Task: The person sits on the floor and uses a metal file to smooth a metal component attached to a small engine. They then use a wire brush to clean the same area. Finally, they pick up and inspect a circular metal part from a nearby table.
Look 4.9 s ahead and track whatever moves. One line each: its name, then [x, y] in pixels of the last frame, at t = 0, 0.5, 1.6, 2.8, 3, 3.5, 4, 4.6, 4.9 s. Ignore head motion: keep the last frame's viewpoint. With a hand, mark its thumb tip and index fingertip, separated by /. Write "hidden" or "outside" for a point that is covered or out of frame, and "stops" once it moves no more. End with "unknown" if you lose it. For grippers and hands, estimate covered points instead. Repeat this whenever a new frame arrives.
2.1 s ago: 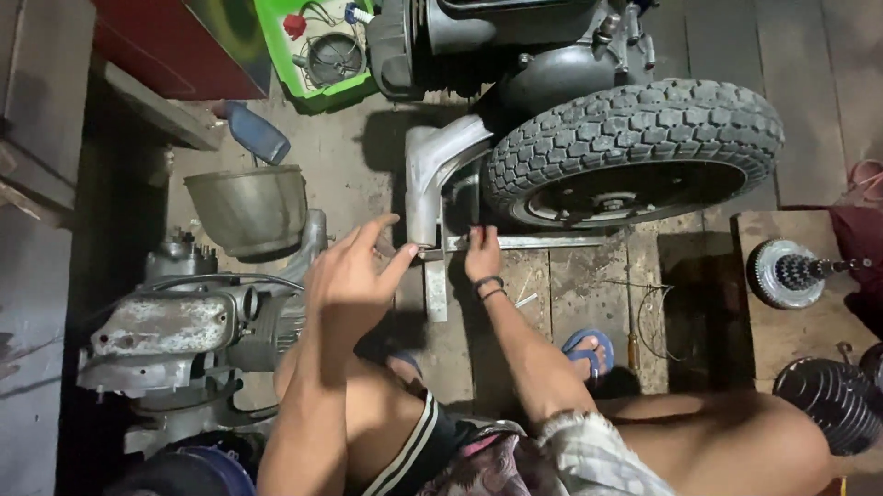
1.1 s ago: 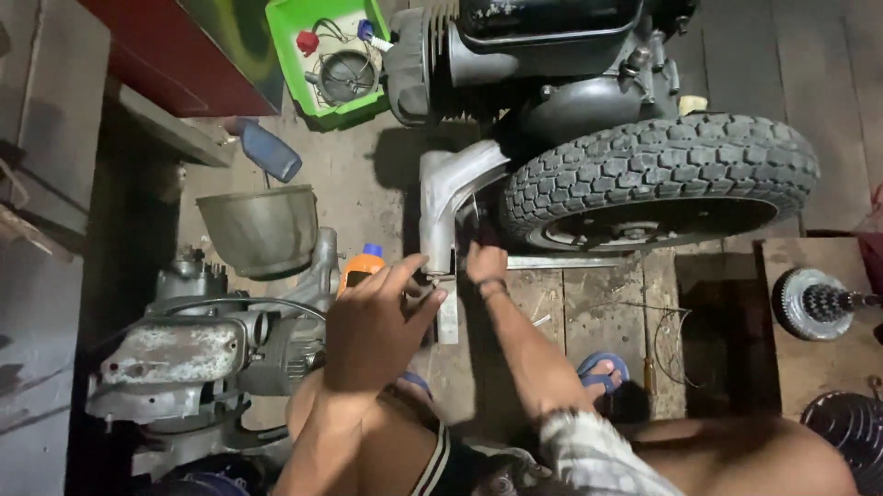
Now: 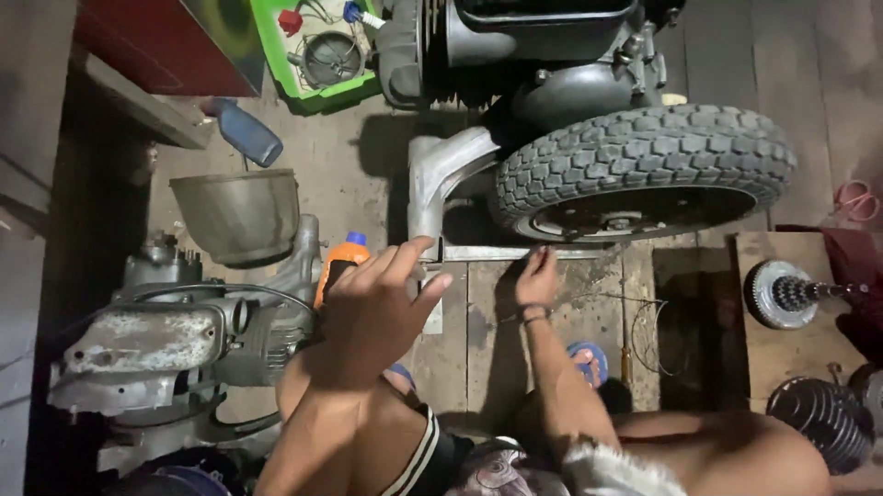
wire brush with red handle: [538, 256] [494, 264] [495, 262] [479, 216] [491, 206] [481, 226] [555, 237] [564, 272] [532, 307]
left hand: [447, 276]/[429, 244] [431, 279]/[413, 244] [416, 260]/[408, 255] [422, 262]/[410, 229] [421, 261]/[409, 229] [417, 263]/[410, 227] [428, 285]/[419, 260] [438, 296]/[434, 259] [438, 284]/[436, 250]
right hand: [538, 255]/[545, 250] [503, 297]/[507, 285] [501, 298]/[508, 299] [496, 261]/[501, 253] [504, 247]/[512, 245] [494, 269]/[498, 270] [562, 284]/[583, 267] [630, 304]/[638, 282] [582, 327]/[585, 300]

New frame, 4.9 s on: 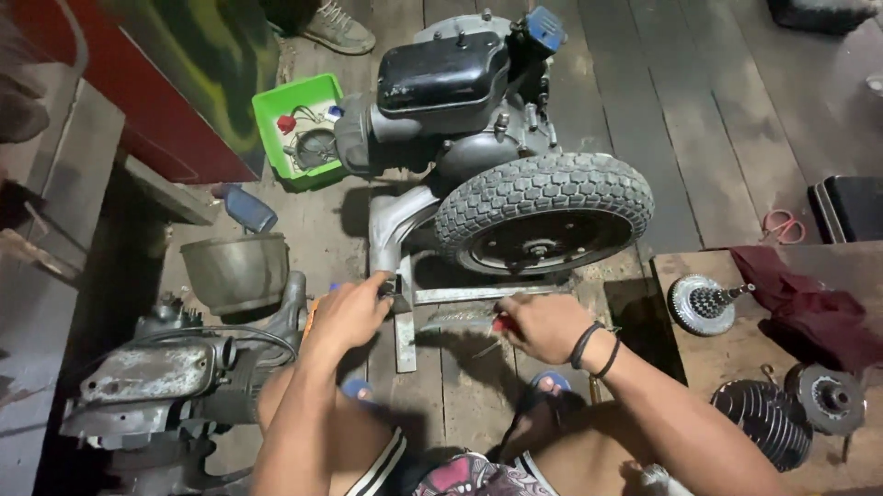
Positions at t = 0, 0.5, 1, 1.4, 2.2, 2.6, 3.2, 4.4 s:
left hand: [383, 304]/[383, 280] [410, 300]/[415, 279] [412, 305]/[420, 280] [410, 313]/[418, 289] [410, 310]/[412, 286] [406, 313]/[411, 290] [398, 310]/[404, 286] [377, 303]/[379, 276]

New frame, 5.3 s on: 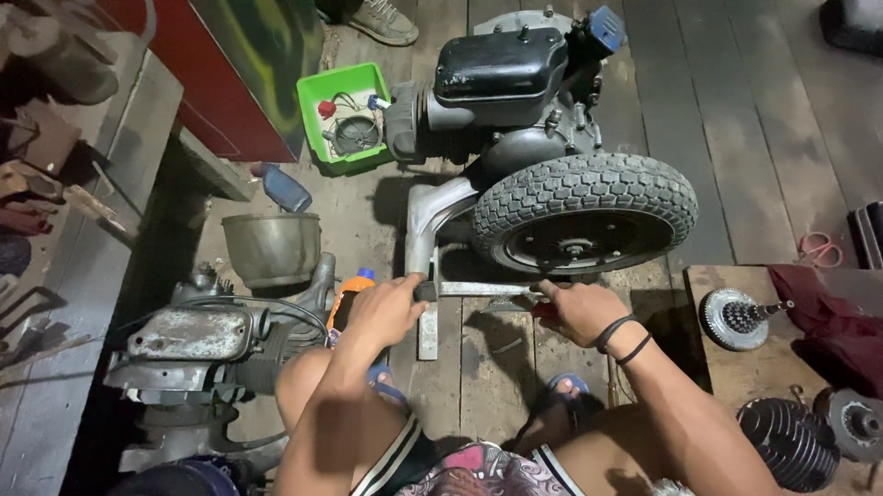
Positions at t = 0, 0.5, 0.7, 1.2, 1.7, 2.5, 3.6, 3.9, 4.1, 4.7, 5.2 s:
wire brush with red handle: [521, 303] [519, 304] [519, 303] [507, 295] [499, 221] [494, 230] [438, 250] [428, 251] [437, 249] [433, 251] [425, 256]
left hand: [418, 305]/[419, 280] [413, 304]/[418, 282] [413, 313]/[418, 292] [414, 318]/[419, 305] [403, 314]/[407, 289] [409, 315]/[405, 296] [442, 245]/[425, 238] [430, 242]/[413, 242] [441, 246]/[424, 239] [452, 257]/[425, 239] [442, 255]/[421, 243]
right hand: [557, 327]/[546, 288] [560, 324]/[549, 288] [553, 319]/[549, 288] [541, 313]/[548, 290] [541, 269]/[541, 239] [544, 260]/[550, 236] [487, 287]/[490, 263] [475, 293]/[475, 269] [482, 295]/[482, 267] [483, 290]/[483, 269] [478, 291]/[473, 271]

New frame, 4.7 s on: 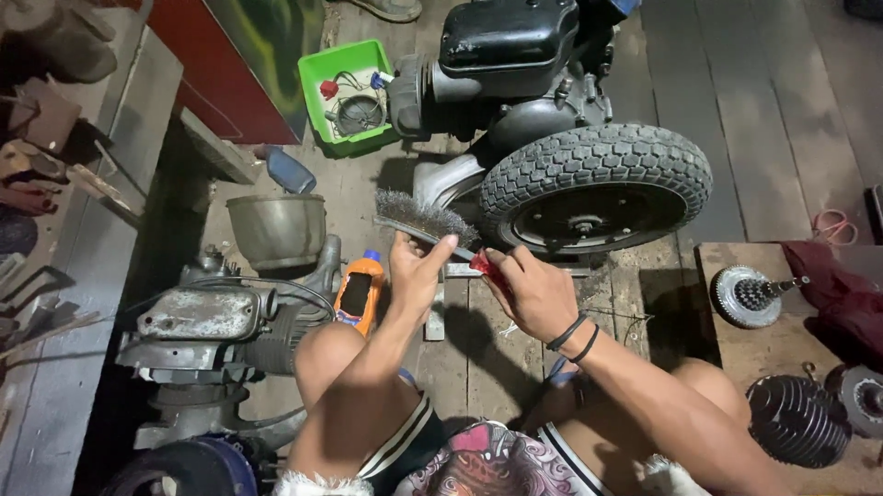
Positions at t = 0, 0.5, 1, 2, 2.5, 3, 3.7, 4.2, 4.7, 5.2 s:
wire brush with red handle: [439, 237] [431, 242] [458, 248] [496, 256] [489, 259] [493, 260] [487, 255] [494, 255] [504, 235] [466, 217]
left hand: [458, 243]/[431, 224] [449, 241]/[426, 228] [468, 257]/[445, 247] [510, 266]/[493, 259] [498, 269]/[484, 259] [501, 273]/[485, 265] [495, 264]/[483, 260] [485, 309]/[480, 299] [467, 302]/[449, 297] [447, 303]/[438, 273]
right hand: [490, 276]/[491, 255] [485, 278]/[480, 257] [502, 291]/[506, 266] [513, 299]/[528, 288] [509, 317]/[517, 286] [503, 313]/[520, 296] [505, 317]/[521, 297] [533, 304]/[535, 292] [527, 281]/[528, 259] [476, 251]/[476, 244]

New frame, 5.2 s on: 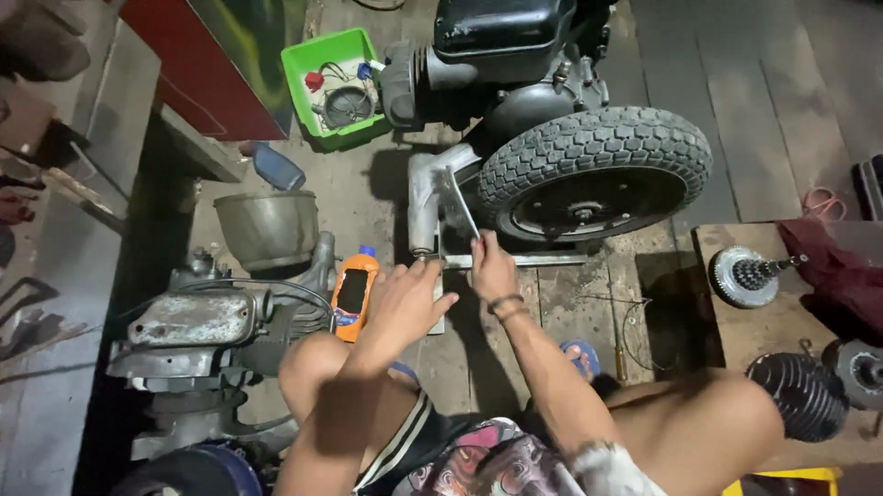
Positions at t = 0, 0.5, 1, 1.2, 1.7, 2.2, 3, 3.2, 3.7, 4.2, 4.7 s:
wire brush with red handle: [464, 209] [456, 232] [470, 227] [483, 272] [536, 324] [516, 358] [507, 369] stops
small dark metal part: hidden hidden hidden hidden hidden hidden hidden hidden hidden [514, 303] [522, 260]
left hand: [449, 298]/[439, 267] [432, 295]/[448, 267] [444, 297]/[450, 272] [462, 304]/[463, 298] [508, 307]/[513, 290] [493, 303]/[496, 283] [474, 308]/[473, 281] [472, 310]/[472, 284] [469, 308]/[471, 283] [457, 304]/[463, 282] [479, 290]/[477, 270]
right hand: [475, 244]/[476, 236] [475, 273]/[476, 263] [487, 273]/[491, 267] [502, 304]/[506, 288] [536, 338]/[540, 329] [519, 362]/[517, 351] [509, 334]/[502, 326] [507, 336]/[501, 328] [510, 344]/[508, 321] [513, 312]/[519, 307] [512, 268]/[522, 264]

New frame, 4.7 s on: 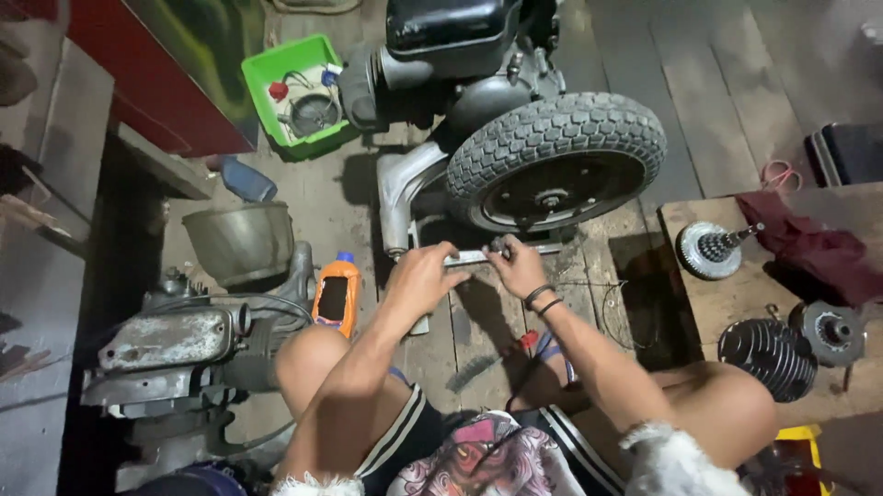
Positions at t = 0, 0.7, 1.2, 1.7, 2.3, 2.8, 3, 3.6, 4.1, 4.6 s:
scooter wheel with treaded tire: [556, 163] [556, 163] [556, 163] [549, 162] stops
small dark metal part: [498, 248] [560, 132] [661, 104] [665, 117] [691, 99] [688, 106] [685, 105] [676, 115] [672, 120] [669, 124]
left hand: [456, 279]/[453, 260] [443, 256]/[445, 235] [455, 247]/[452, 225] [484, 211]/[469, 160] [463, 220]/[449, 213] [479, 214]/[467, 159] [469, 222]/[456, 167] [468, 238]/[451, 207] [473, 217]/[453, 163] [471, 233]/[443, 180]
right hand: [489, 256]/[498, 252] [567, 157]/[566, 138] [660, 115]/[668, 109] [661, 124]/[658, 140] [682, 105]/[669, 116] [679, 115]/[670, 131] [677, 115]/[670, 134] [669, 124]/[662, 136] [668, 133]/[661, 145] [666, 135]/[661, 147]

